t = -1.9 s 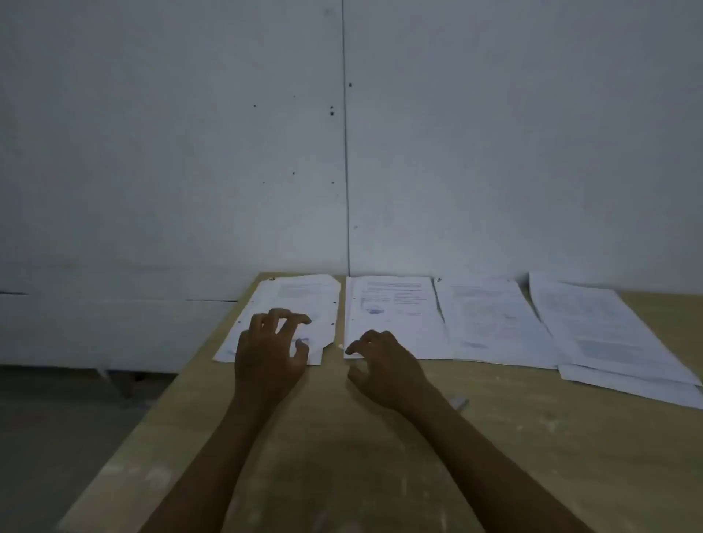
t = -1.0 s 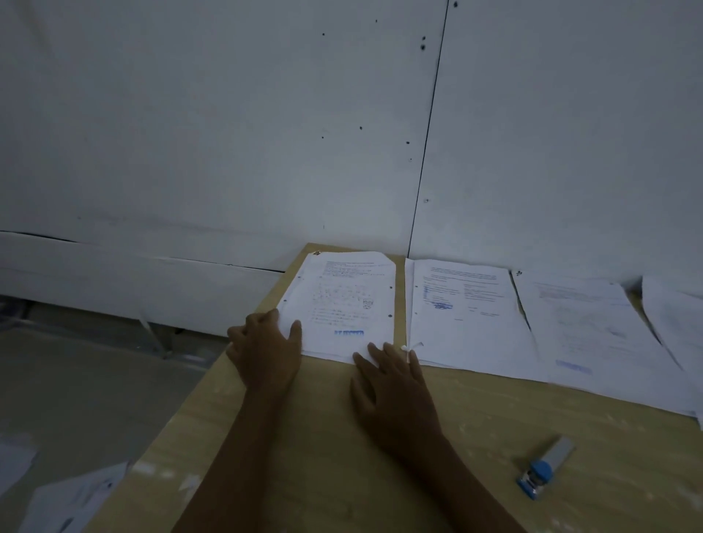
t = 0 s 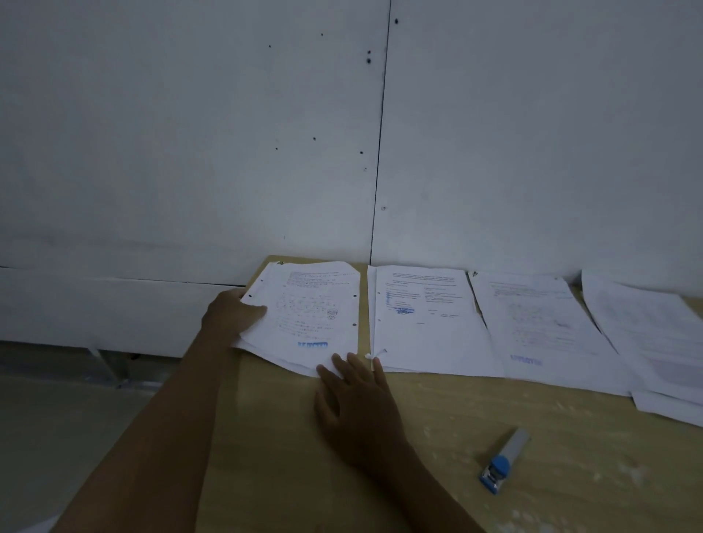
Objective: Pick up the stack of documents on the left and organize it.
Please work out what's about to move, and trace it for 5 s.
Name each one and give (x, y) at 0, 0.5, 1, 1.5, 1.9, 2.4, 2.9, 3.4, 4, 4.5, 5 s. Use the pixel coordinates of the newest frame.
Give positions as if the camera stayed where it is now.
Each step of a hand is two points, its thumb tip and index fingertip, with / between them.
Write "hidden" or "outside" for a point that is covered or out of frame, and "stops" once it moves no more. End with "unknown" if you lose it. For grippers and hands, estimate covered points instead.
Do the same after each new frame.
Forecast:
paper stack with blue rejected stamp: (308, 311) (320, 278) (425, 264) (442, 294) (437, 295) (457, 322) (557, 418) outside outside outside outside
blue and silver stapler: (504, 459) (504, 459) (504, 459) (504, 459) (504, 459) (504, 459) (504, 459) (504, 459) (504, 459) (512, 459) (520, 459)
left hand: (266, 307)/(254, 301) (267, 291)/(258, 272) (374, 284)/(365, 262) (378, 301)/(368, 283) (374, 312)/(379, 302) (378, 311)/(394, 313) (482, 365)/(483, 360) (626, 453)/(614, 449) (608, 484)/(584, 474) (612, 481)/(609, 457) (524, 461)/(507, 435)
right hand: (315, 389)/(319, 359) (363, 330)/(388, 297) (509, 253)/(504, 253) (498, 319)/(506, 308) (487, 332)/(487, 322) (562, 248)/(542, 250) (672, 324)/(639, 336) outside (665, 416)/(670, 423) (651, 422)/(671, 441) (646, 426)/(659, 446)

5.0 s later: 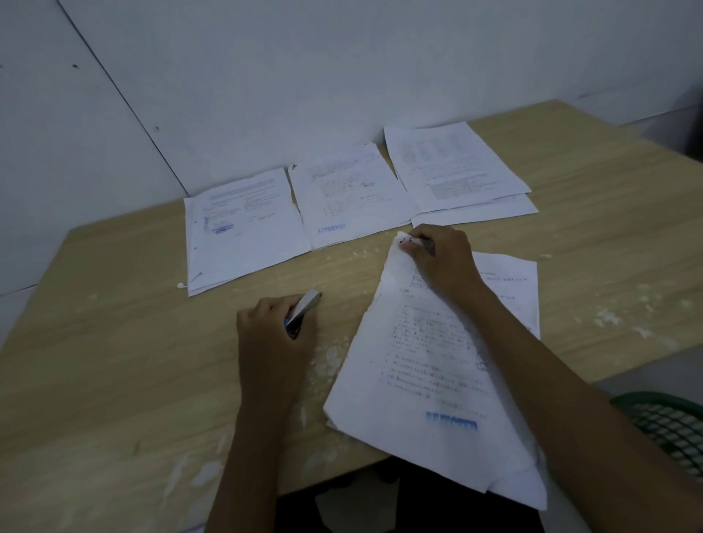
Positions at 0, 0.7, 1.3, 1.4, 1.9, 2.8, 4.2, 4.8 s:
paper stack with blue rejected stamp: (439, 363) (409, 361) (411, 349) (412, 348) (412, 350) (419, 349) (421, 349) (413, 349)
blue and silver stapler: (301, 311) (324, 202) (357, 234) (363, 239) (345, 230) (383, 227) (379, 224) (351, 246)
left hand: (310, 310)/(299, 297) (331, 205)/(330, 193) (382, 246)/(371, 242) (388, 254)/(375, 247) (352, 226)/(346, 213) (396, 230)/(395, 228) (389, 221)/(388, 221) (360, 256)/(346, 239)
right hand: (404, 241)/(411, 252) (406, 237)/(415, 252) (409, 232)/(411, 239) (412, 231)/(414, 239) (411, 233)/(412, 239) (413, 230)/(413, 230) (412, 229)/(414, 232) (417, 224)/(413, 235)

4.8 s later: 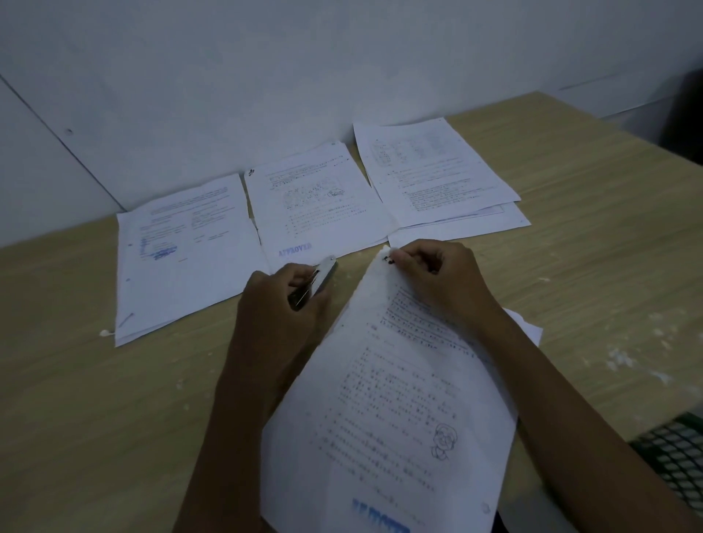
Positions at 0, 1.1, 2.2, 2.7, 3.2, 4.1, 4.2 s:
paper stack with blue rejected stamp: (395, 404) (408, 430) (410, 434) (411, 435) (386, 428) outside outside
left hand: (329, 288)/(312, 266) (364, 289)/(364, 284) (392, 307)/(374, 288) (358, 288)/(351, 284) (333, 303)/(341, 291) outside outside
right hand: (395, 249)/(391, 261) (440, 281)/(429, 274) (424, 311)/(409, 289) (423, 303)/(426, 268) (431, 260)/(442, 247) (19, 407)/(26, 356) (23, 405)/(37, 358)

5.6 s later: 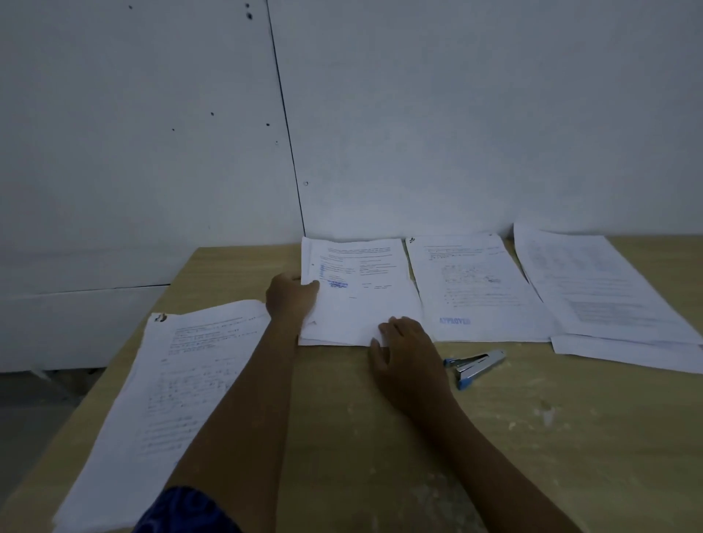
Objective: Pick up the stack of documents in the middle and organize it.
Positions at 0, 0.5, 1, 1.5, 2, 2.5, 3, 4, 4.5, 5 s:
paper stack with blue signature: (358, 290) (343, 272) (351, 252) (349, 259) (347, 259) (362, 286) (414, 406) (465, 492) stops
blue and silver stapler: (476, 367) (476, 367) (476, 367) (476, 367) (476, 367) (476, 367) (476, 367) (476, 367) (492, 360) (492, 318)
left hand: (314, 282)/(307, 278) (280, 275)/(275, 260) (275, 265)/(287, 267) (270, 288)/(283, 285) (288, 296)/(293, 291) (280, 280)/(278, 273) (357, 337)/(365, 336) (478, 382)/(470, 374) (514, 376)/(485, 347) (501, 317)/(511, 320)
right hand: (372, 339)/(380, 323) (400, 261)/(439, 240) (409, 229)/(414, 219) (413, 272)/(404, 274) (401, 299)/(397, 299) (427, 297)/(420, 298) (547, 289)/(550, 268) (564, 376)/(560, 386) (562, 385)/(556, 388) (563, 383)/(557, 385)

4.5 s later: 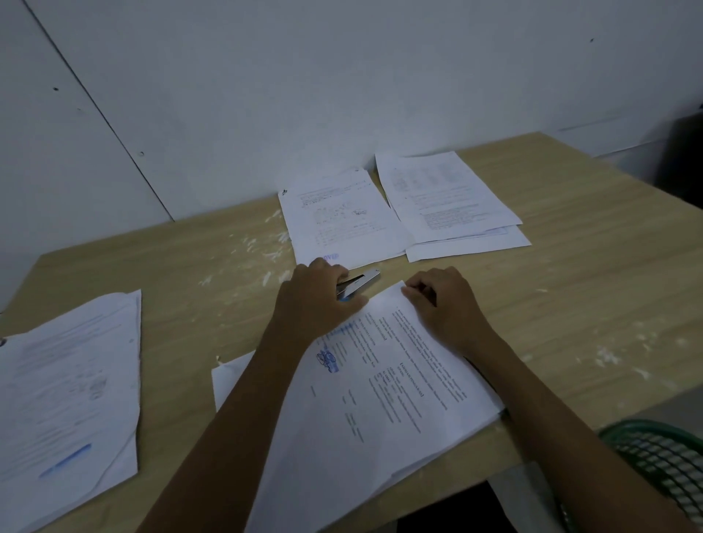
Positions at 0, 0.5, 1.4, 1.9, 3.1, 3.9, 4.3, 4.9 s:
blue and silver stapler: (356, 284) (341, 245) (372, 273) (373, 273) (372, 270) (343, 278) stops
left hand: (367, 291)/(347, 273) (340, 242)/(353, 242) (384, 279)/(378, 262) (384, 275)/(379, 262) (383, 269)/(380, 264) (344, 281)/(338, 262) (382, 289)/(378, 268) (395, 300)/(383, 294)
right hand: (406, 286)/(404, 290) (407, 284)/(405, 288) (406, 279)/(406, 287) (405, 277)/(405, 281) (405, 290)/(407, 296) (410, 285)/(406, 287) (411, 289)/(407, 288) (409, 303)/(405, 295)

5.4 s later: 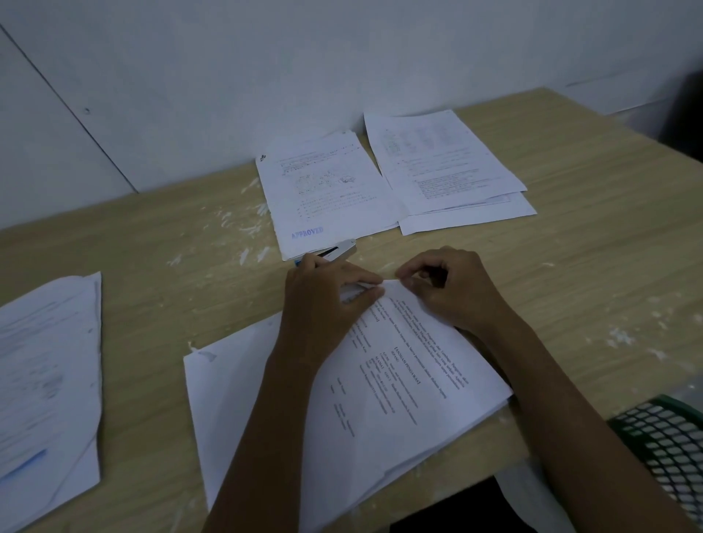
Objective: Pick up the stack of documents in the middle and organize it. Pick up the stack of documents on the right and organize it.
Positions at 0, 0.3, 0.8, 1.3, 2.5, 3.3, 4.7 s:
paper stack with blue signature: (347, 391) (347, 389) (349, 375) (256, 382) (13, 408) (34, 394) (12, 371)
left hand: (383, 283)/(377, 270) (365, 271)/(364, 265) (356, 238)/(353, 245) (113, 249)/(139, 251) outside outside (255, 201)/(250, 201)
right hand: (406, 280)/(398, 274) (407, 263)/(401, 260) (409, 241)/(411, 276) (326, 296)/(300, 324) (59, 351)/(68, 328) (87, 341)/(104, 323) (348, 212)/(348, 230)

